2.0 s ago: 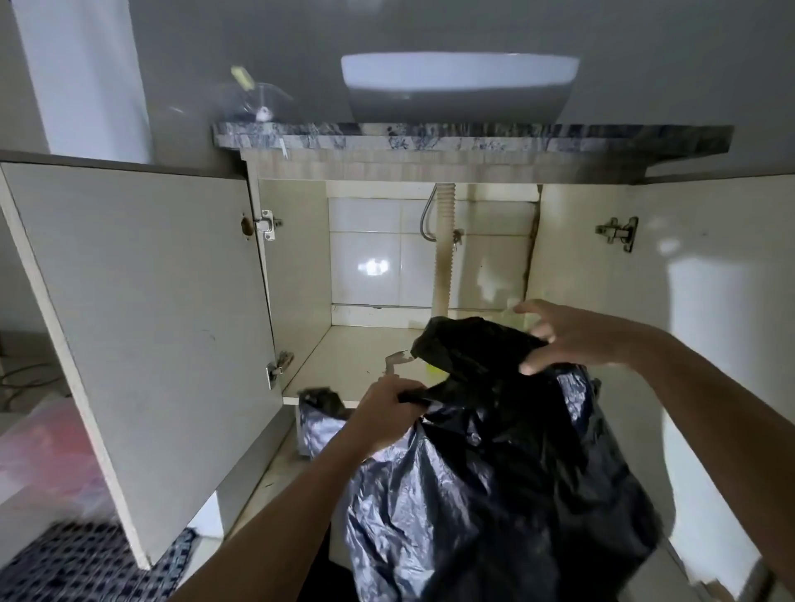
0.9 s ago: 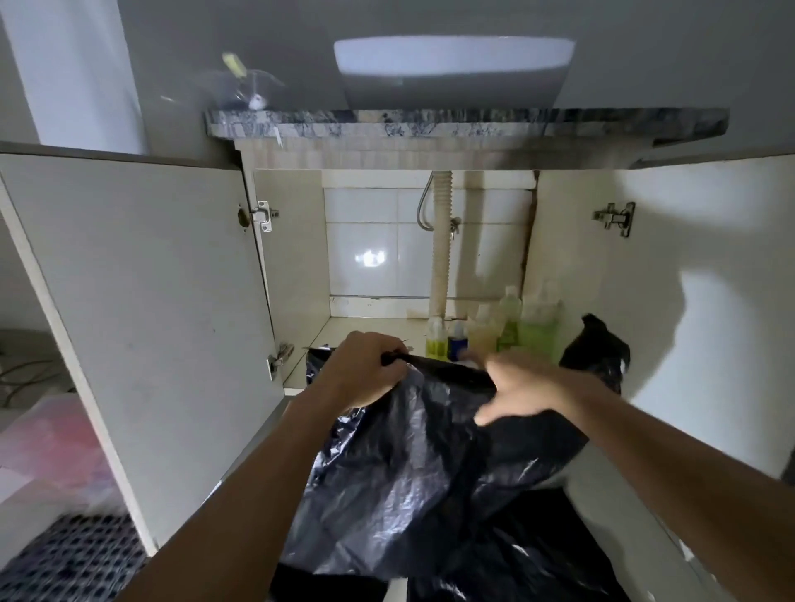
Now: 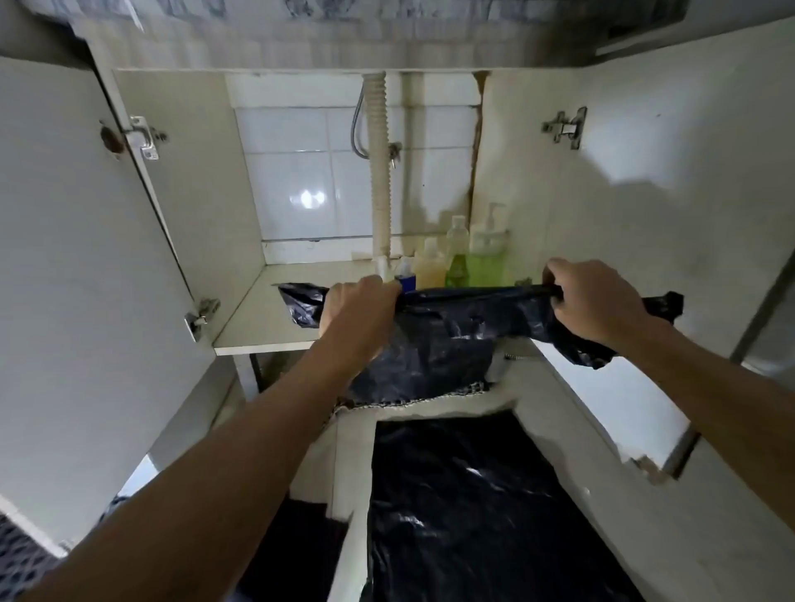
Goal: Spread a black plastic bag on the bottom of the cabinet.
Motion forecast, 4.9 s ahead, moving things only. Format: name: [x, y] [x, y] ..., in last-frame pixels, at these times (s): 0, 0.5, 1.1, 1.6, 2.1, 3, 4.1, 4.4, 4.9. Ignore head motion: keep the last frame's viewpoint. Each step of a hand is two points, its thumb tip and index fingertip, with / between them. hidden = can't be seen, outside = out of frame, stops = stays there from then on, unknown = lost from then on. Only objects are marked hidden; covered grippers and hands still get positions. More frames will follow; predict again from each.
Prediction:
black plastic bag: [447, 338] [462, 470] [450, 528] stops
black plastic bag: hidden outside outside outside outside [165, 589] [433, 372] [389, 418] [360, 439]
left hand: [389, 298]/[395, 295] [400, 559]/[413, 518] outside [246, 512]/[228, 488] outside [188, 402]/[170, 404] [375, 307]/[387, 325] [382, 299]/[393, 291] [411, 313]/[427, 308]
right hand: [563, 288]/[554, 278] [578, 510]/[552, 478] outside [290, 538]/[322, 509] outside/[272, 596] [251, 452]/[266, 451] [417, 333]/[422, 327] [448, 415]/[441, 389] [424, 349]/[418, 267]

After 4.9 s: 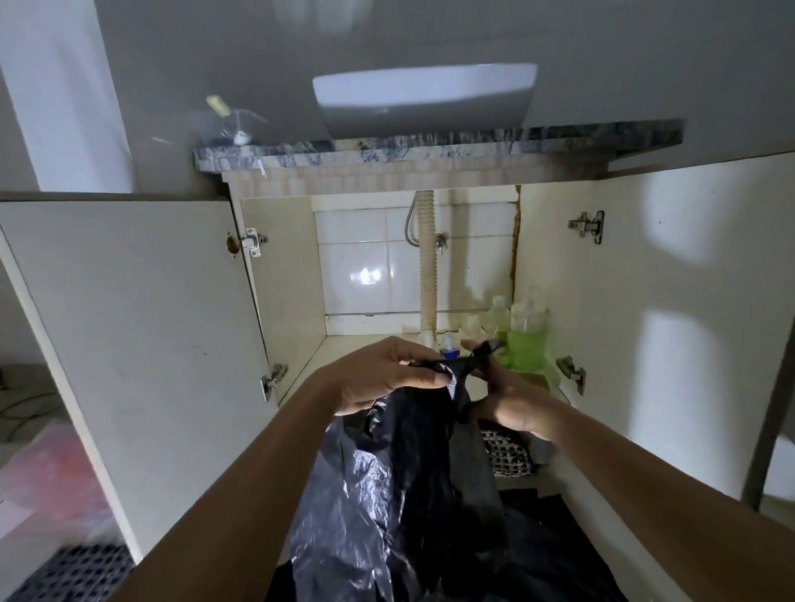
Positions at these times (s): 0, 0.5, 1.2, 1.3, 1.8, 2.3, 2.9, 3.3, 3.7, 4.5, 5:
black plastic bag: [397, 484] [425, 499] [464, 520] [465, 527] [462, 488] [477, 406] [496, 591] outside stops
left hand: [441, 383]/[454, 379] [398, 392]/[392, 336] [404, 434]/[402, 428] [397, 443]/[402, 434] [401, 402]/[400, 393] [428, 384]/[430, 372] outside outside [340, 564]/[314, 539] outside outside/[207, 583]
right hand: [455, 415]/[452, 345] [466, 382]/[478, 384] [522, 463]/[542, 434] [531, 471]/[547, 442] [539, 399]/[539, 382] [562, 374]/[562, 369] outside outside [352, 583]/[356, 567] outside [234, 552]/[232, 555]

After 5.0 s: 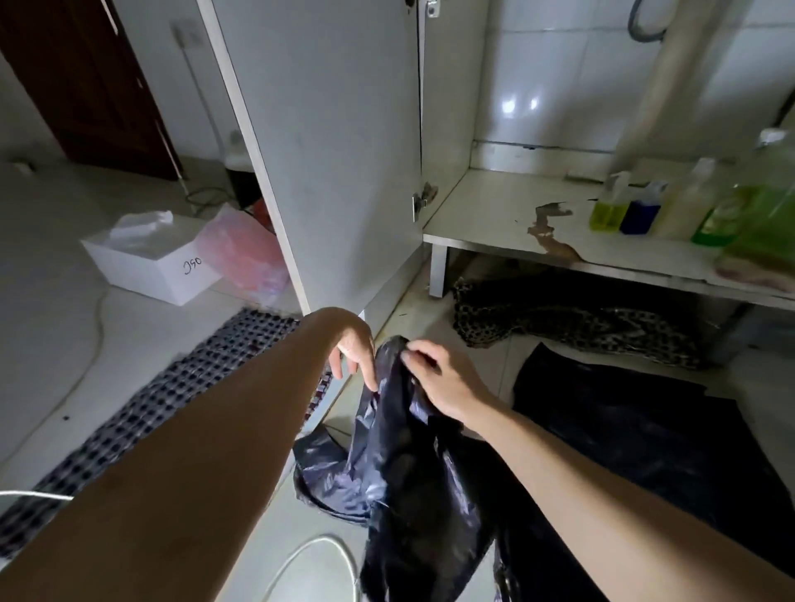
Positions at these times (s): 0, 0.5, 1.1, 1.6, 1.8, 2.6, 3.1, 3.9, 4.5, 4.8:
black plastic bag: [416, 472] [482, 284] outside outside outside outside outside outside outside outside
left hand: [375, 393]/[370, 369] [426, 270]/[421, 276] [733, 248]/[684, 244] [793, 258]/[766, 186] outside/[732, 272] [754, 189]/[722, 186] [667, 232]/[682, 218] outside/[729, 269] [724, 202]/[742, 172] [638, 352]/[645, 341]
right hand: [402, 353]/[397, 355] [533, 228]/[528, 238] outside outside outside [742, 327]/[759, 252] outside outside outside outside

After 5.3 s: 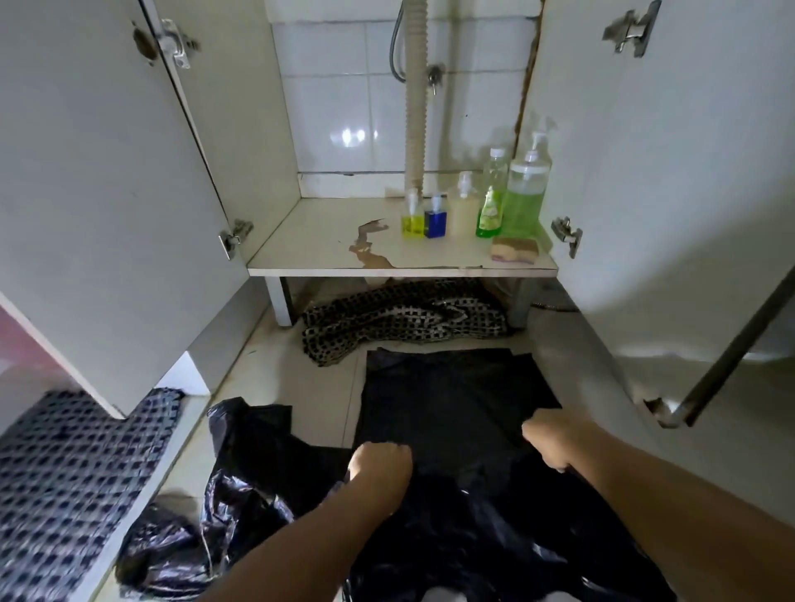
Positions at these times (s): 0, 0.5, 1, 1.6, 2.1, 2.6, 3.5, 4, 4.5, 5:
black plastic bag: [460, 428] [415, 442] stops
black plastic bag: [242, 496] [242, 496] [190, 513] [112, 487] [269, 235] [517, 292] [421, 337] [431, 304] [436, 332] [486, 333]
left hand: [389, 474]/[397, 453] [366, 433]/[355, 405] [227, 472]/[220, 443] [200, 372]/[190, 367] [324, 319]/[316, 265] [303, 232]/[322, 224] [350, 205]/[380, 209] [396, 278]/[389, 204] [339, 250]/[346, 251] [391, 312]/[387, 291]
right hand: [561, 453]/[552, 444] [405, 441]/[408, 412] [258, 482]/[283, 482] [249, 396]/[264, 395] [373, 171]/[365, 165] [537, 240]/[540, 250] [449, 253]/[446, 257] [407, 213]/[397, 188] [522, 265]/[534, 257] [575, 283]/[565, 264]

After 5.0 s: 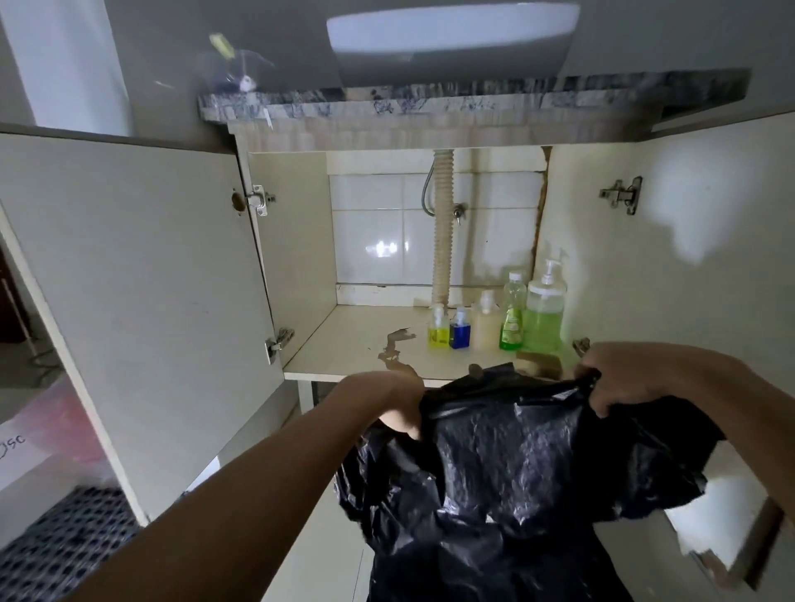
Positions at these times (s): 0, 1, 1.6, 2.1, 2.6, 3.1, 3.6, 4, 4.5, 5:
black plastic bag: [509, 465] [500, 470] outside outside outside [495, 561] [478, 525] [495, 541] [473, 597] [458, 592]
left hand: [417, 434]/[415, 411] [407, 486]/[405, 472] outside outside outside [348, 567]/[337, 579] [379, 479]/[364, 485] [400, 547]/[374, 546] outside outside
right hand: [593, 418]/[582, 397] [594, 509]/[582, 469] outside outside outside [633, 544]/[612, 529] [582, 510]/[579, 526] [589, 576]/outside outside [535, 553]/[551, 555]

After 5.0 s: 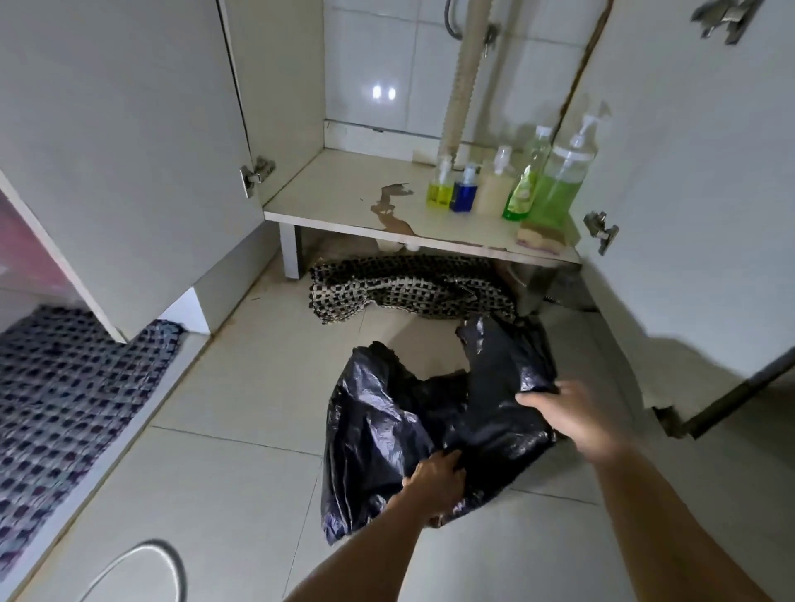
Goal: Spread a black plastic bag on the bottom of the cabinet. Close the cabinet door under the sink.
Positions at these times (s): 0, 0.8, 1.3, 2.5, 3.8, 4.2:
black plastic bag: [435, 422] [392, 432] [390, 430] outside [338, 117] [344, 150]
left hand: [466, 470]/[467, 463] [370, 437]/[326, 456] [393, 449]/[378, 465] unknown
right hand: [515, 398]/[528, 402] [369, 468]/[355, 458] [427, 454]/[438, 461] outside [379, 144]/[382, 151] [363, 193]/[371, 197]

